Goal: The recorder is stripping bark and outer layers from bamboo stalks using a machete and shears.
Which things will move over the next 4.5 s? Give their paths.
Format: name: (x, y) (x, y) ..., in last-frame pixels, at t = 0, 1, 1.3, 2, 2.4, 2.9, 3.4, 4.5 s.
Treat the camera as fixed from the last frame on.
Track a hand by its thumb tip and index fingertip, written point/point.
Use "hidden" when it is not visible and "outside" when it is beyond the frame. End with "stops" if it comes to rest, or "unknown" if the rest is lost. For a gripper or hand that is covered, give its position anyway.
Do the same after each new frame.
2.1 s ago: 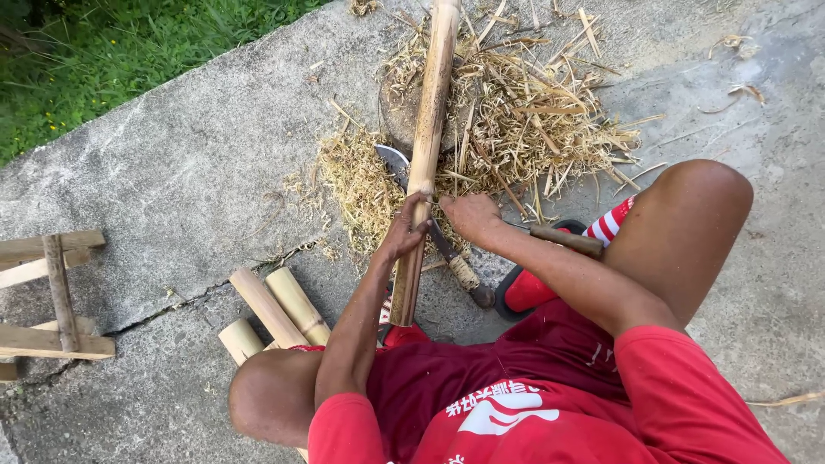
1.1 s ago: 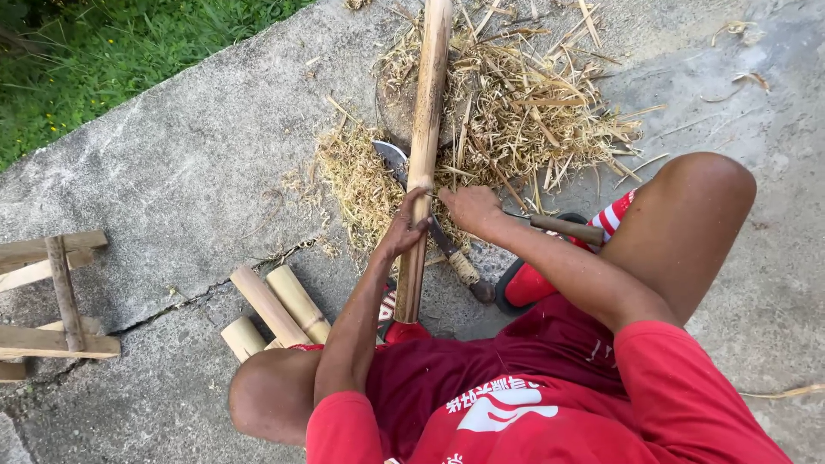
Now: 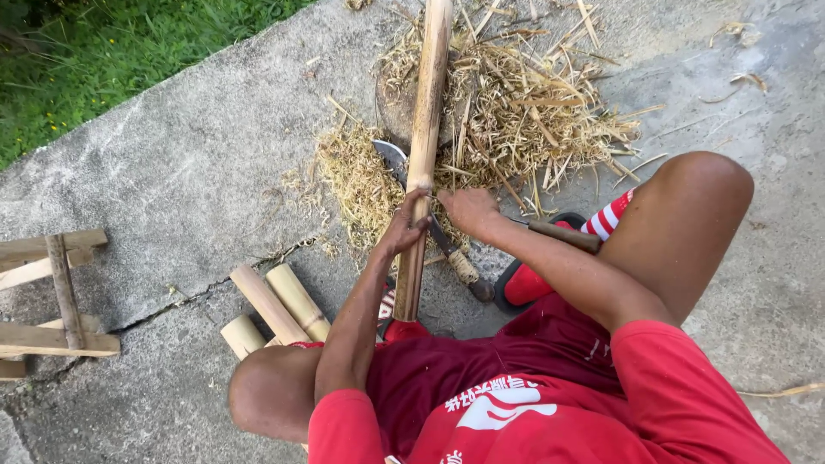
long peeled wooden pole: (423, 157) (414, 141) (360, 88) (222, 146) (228, 190) (220, 208) (227, 207) (231, 205)
machete with plain wooden handle: (516, 220) (516, 305) (501, 313) (505, 229) (396, 174) (384, 174) (440, 159) (384, 169)
left hand: (434, 217)/(426, 192) (430, 200)/(404, 186) (399, 123)/(346, 96) (284, 130)/(221, 117) (288, 159)/(238, 150) (276, 175)/(226, 170) (283, 179)/(230, 170) (283, 177)/(231, 165)
right hand: (458, 209)/(452, 199) (485, 243)/(480, 245) (500, 323)/(485, 314) (504, 263)/(514, 236) (425, 210)/(428, 189) (423, 194)/(429, 186) (447, 185)/(453, 182) (419, 199)/(423, 190)

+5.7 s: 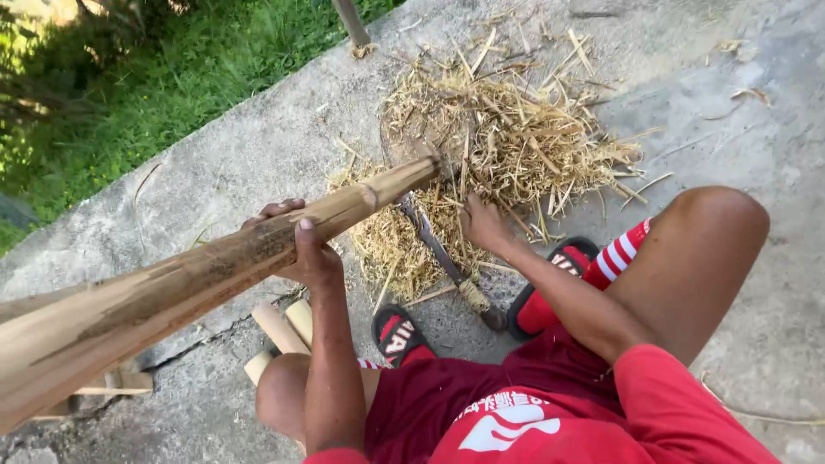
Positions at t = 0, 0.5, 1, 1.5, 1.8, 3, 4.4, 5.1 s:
machete with plain wooden handle: (454, 187) (450, 180) (455, 179) (451, 183) (414, 198) (454, 186) (394, 199) (450, 176)
left hand: (305, 224)/(257, 218) (299, 218)/(245, 218) (294, 218)/(243, 216) (287, 223)/(233, 225) (294, 224)/(241, 222) (297, 216)/(249, 216) (291, 207)/(263, 206) (288, 204)/(259, 201)
right hand: (462, 216)/(466, 216) (457, 209)/(460, 208) (464, 209)/(467, 211) (464, 214)/(467, 211) (430, 225)/(438, 219) (455, 216)/(460, 219) (428, 221)/(431, 216) (459, 203)/(464, 204)

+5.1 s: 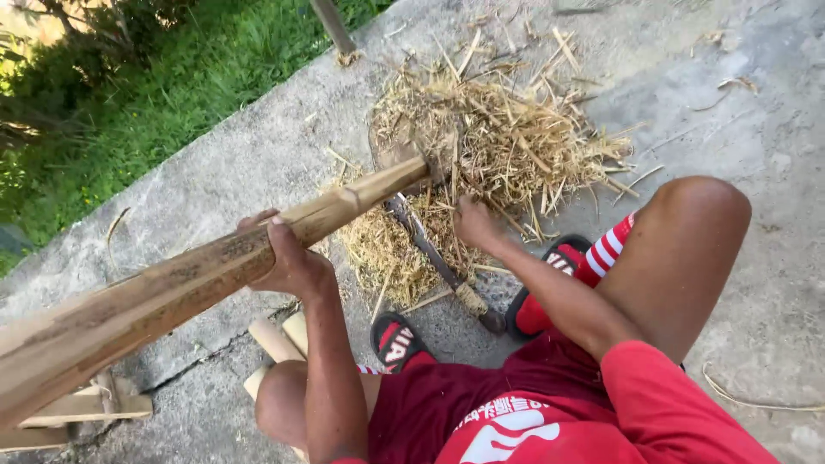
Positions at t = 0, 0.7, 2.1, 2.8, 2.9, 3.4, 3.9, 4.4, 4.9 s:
long peeled wooden pole: (235, 260) (234, 267) (232, 277) (246, 270) (246, 271) (241, 269) (241, 277) (240, 266) (239, 273)
machete with plain wooden handle: (442, 184) (383, 212) (373, 221) (388, 207) (400, 205) (395, 202) (385, 207) (419, 180) (436, 180)
left hand: (279, 222)/(252, 220) (276, 229)/(244, 229) (277, 231)/(250, 237) (296, 247)/(263, 233) (299, 245)/(264, 230) (292, 233)/(250, 224) (283, 241)/(245, 227) stops
right hand: (453, 210)/(458, 210) (420, 233)/(425, 232) (405, 251)/(408, 246) (417, 241)/(417, 228) (424, 239)/(425, 228) (422, 234)/(425, 229) (420, 229)/(423, 223) (435, 219)/(438, 214) (450, 208)/(454, 206)

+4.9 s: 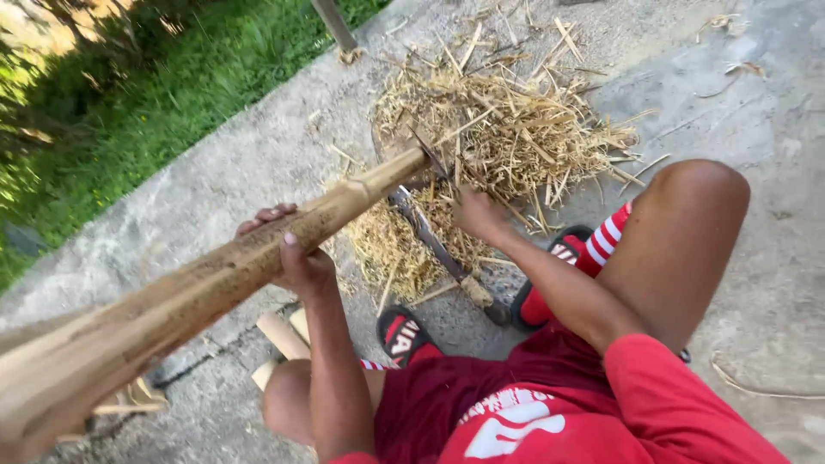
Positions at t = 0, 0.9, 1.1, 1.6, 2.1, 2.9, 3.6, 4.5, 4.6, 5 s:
machete with plain wooden handle: (442, 173) (438, 177) (396, 196) (418, 185) (412, 202) (453, 172) (422, 174) (408, 201) (385, 204) (407, 197)
left hand: (292, 233)/(252, 221) (296, 246)/(258, 231) (294, 244)/(255, 230) (283, 242)/(245, 229) (290, 241)/(254, 225) (281, 240)/(242, 222) (285, 237)/(245, 228) (279, 235)/(239, 234) (280, 233)/(239, 231) (278, 227)/(235, 227)
right hand: (455, 201)/(460, 199) (451, 206)/(455, 206) (430, 223)/(432, 220) (443, 226)/(446, 213) (436, 219)/(440, 219) (455, 208)/(458, 196) (438, 207)/(440, 209) (431, 223)/(433, 218) (418, 229)/(422, 223) (425, 220)/(433, 222)

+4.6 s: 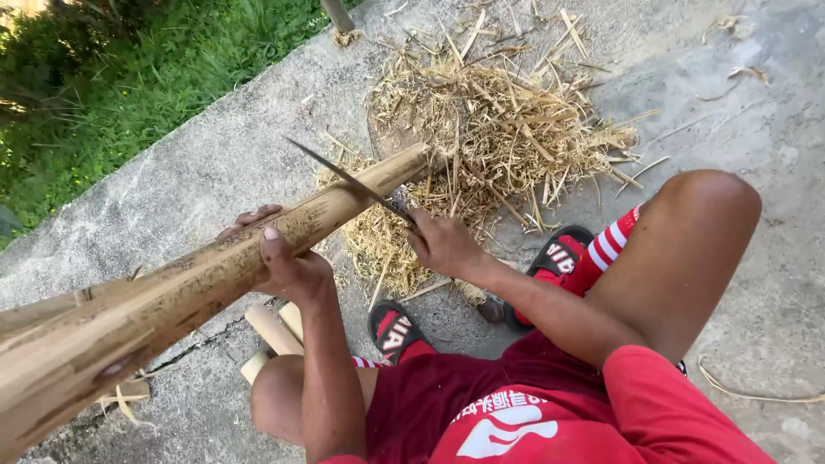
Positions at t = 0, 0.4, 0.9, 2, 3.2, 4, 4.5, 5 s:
machete with plain wooden handle: (380, 200) (403, 192) (411, 194) (407, 191) (436, 177) (391, 197) (395, 194) (399, 193)
right hand: (414, 226)/(418, 219) (421, 216)/(429, 218) (434, 214)/(438, 213) (430, 210)/(439, 210) (445, 208)/(450, 210) (415, 218)/(424, 216) (422, 213)/(429, 212) (429, 221)/(436, 216)

